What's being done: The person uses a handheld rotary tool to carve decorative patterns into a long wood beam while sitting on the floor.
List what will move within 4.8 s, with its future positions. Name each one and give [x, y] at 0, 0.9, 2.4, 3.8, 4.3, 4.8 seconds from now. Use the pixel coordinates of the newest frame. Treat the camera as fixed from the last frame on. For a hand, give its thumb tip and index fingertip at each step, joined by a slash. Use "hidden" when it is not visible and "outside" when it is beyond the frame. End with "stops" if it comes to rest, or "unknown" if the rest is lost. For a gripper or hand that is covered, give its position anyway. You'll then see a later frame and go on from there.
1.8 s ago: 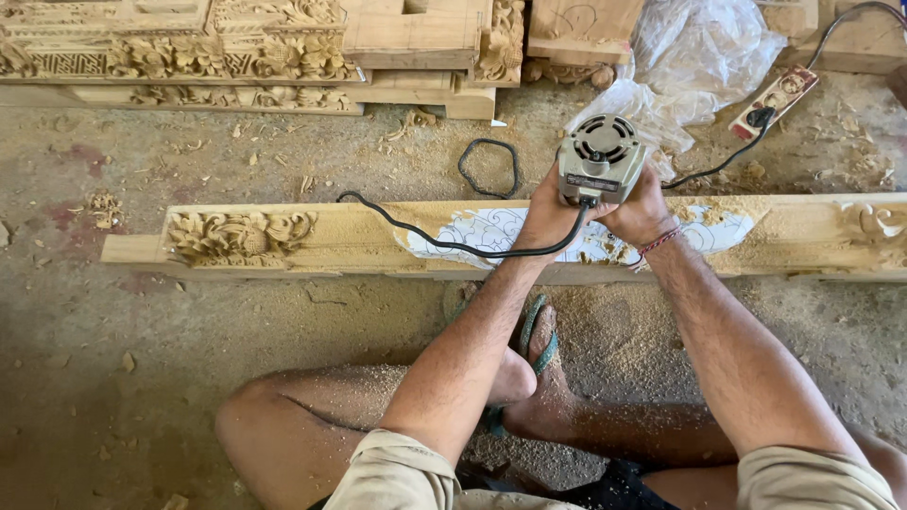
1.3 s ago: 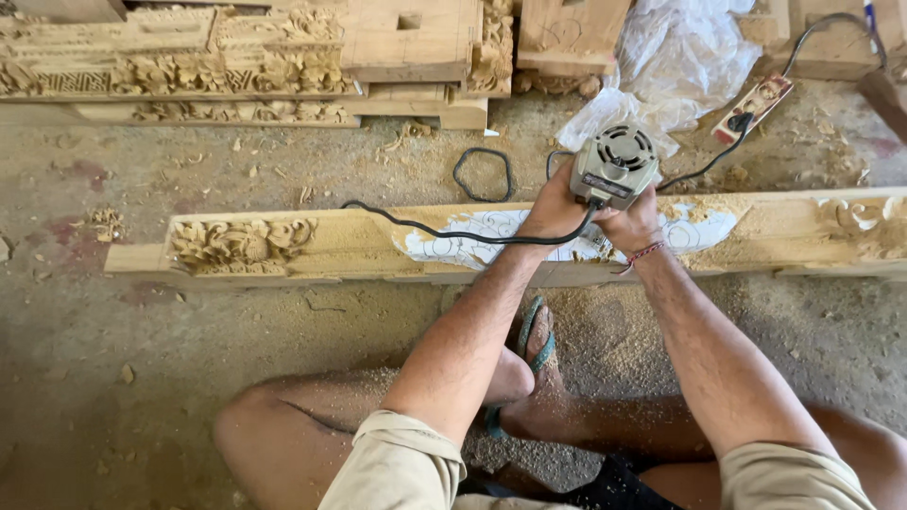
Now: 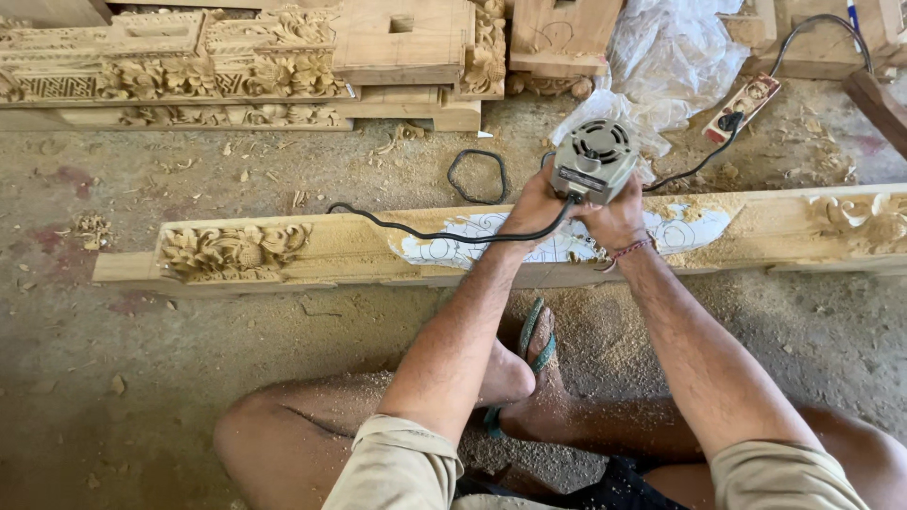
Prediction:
right hand: [568, 187]/[568, 158] [597, 171]/[581, 148] [627, 154]/[598, 145] [613, 157]/[588, 157] [619, 167]/[589, 162] [619, 167]/[591, 160]

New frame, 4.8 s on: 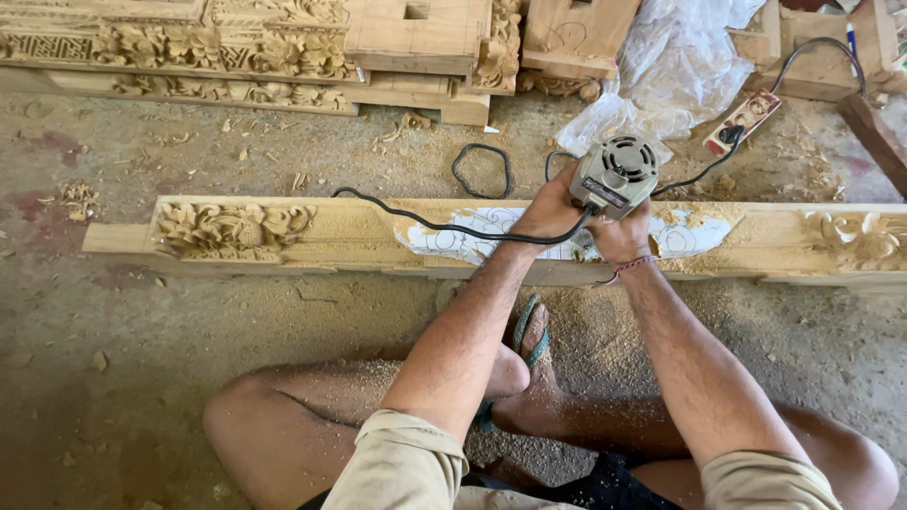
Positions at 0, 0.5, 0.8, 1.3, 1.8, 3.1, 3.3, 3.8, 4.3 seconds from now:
right hand: [628, 173]/[601, 164] [636, 163]/[610, 154] [633, 159]/[607, 149] [626, 156]/[603, 147] [555, 200]/[582, 157] [607, 171]/[598, 163] [601, 174]/[597, 165] [588, 178]/[609, 155] [616, 170]/[603, 151]

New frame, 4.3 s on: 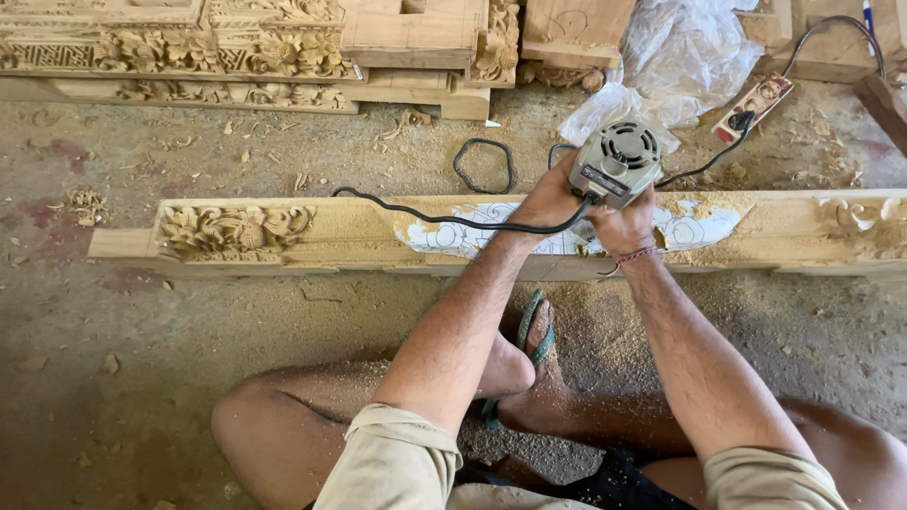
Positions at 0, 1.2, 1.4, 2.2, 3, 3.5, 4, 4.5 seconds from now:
gray corded wood router: [618, 164] [547, 146] [553, 121] [576, 179] [565, 193] [586, 205] [595, 206] [597, 212]
left hand: [613, 216]/[603, 147] [574, 184]/[564, 162] [579, 166]/[556, 131] [594, 226]/[573, 182] [578, 234]/[559, 194] [596, 245]/[574, 190] [606, 250]/[584, 194] [601, 255]/[583, 192]
right hand: [620, 161]/[607, 142] [528, 186]/[554, 113] [522, 170]/[554, 92] [544, 211]/[568, 165] [536, 243]/[550, 187] unknown

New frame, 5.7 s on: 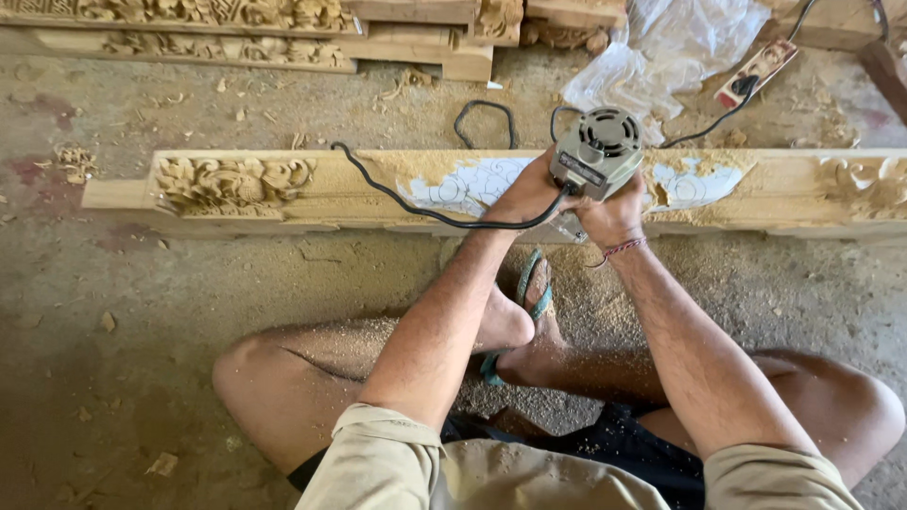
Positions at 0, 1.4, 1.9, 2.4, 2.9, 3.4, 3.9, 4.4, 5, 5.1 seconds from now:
gray corded wood router: [599, 154] [598, 153] [614, 171] [610, 167] [611, 167] [610, 171] [604, 167] [611, 161] [584, 144] [588, 145]
right hand: [575, 181]/[595, 127] [623, 149]/[586, 128] [571, 209]/[612, 143] [563, 206]/[611, 151] [561, 208]/[612, 155] [562, 206]/[609, 153] [554, 197]/[606, 157] [587, 172]/[587, 136] unknown

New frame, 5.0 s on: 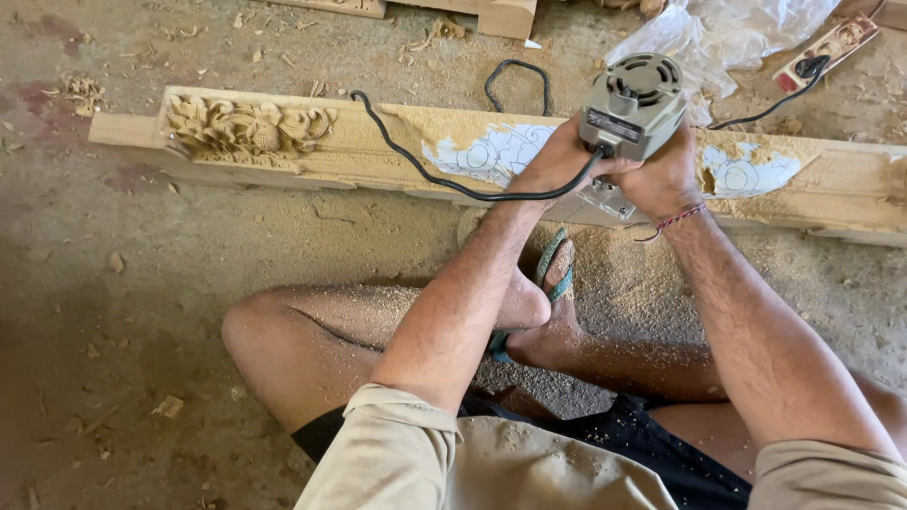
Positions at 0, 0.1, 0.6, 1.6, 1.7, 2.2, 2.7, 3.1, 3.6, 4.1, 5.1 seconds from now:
gray corded wood router: [635, 111] [639, 112] [657, 122] [671, 140] [672, 138] [651, 119] [671, 143] [654, 125] [672, 142] [652, 120] [675, 153]
left hand: [639, 167]/[627, 115] [643, 169]/[627, 117] [655, 177]/[636, 113] [656, 186]/[649, 109] [656, 181]/[650, 106] [651, 172]/[637, 111] [659, 189]/[653, 112] [650, 179]/[637, 122] [662, 189]/[653, 111] [650, 176]/[643, 118] [664, 198]/[661, 121]

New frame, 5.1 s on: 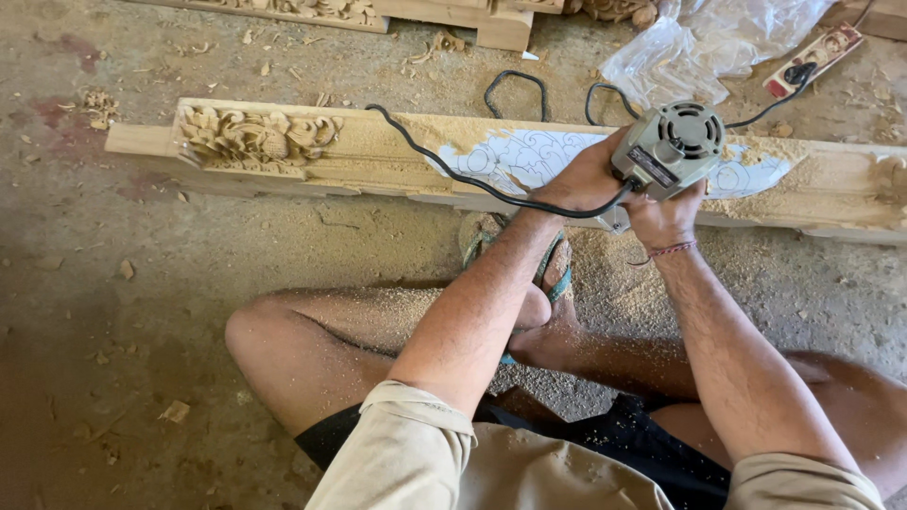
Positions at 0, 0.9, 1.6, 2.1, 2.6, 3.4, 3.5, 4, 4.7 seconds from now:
gray corded wood router: [669, 153] [669, 149] [665, 141] [661, 150] [633, 124] [617, 118] [618, 118] [626, 122] [644, 133]
left hand: [658, 196]/[654, 122] [658, 192]/[653, 118] [643, 186]/[642, 114] [650, 193]/[647, 117] [638, 182]/[627, 125] [624, 168]/[605, 125] [624, 167]/[605, 123] [631, 171]/[611, 121] [639, 179]/[625, 109]
right hand: [686, 150]/[669, 127] [696, 150]/[671, 136] [692, 148]/[658, 130] [643, 159]/[637, 137] [569, 159]/[612, 118] [554, 170]/[597, 110] [555, 168]/[598, 109] [563, 164]/[597, 118] [583, 147]/[603, 116]

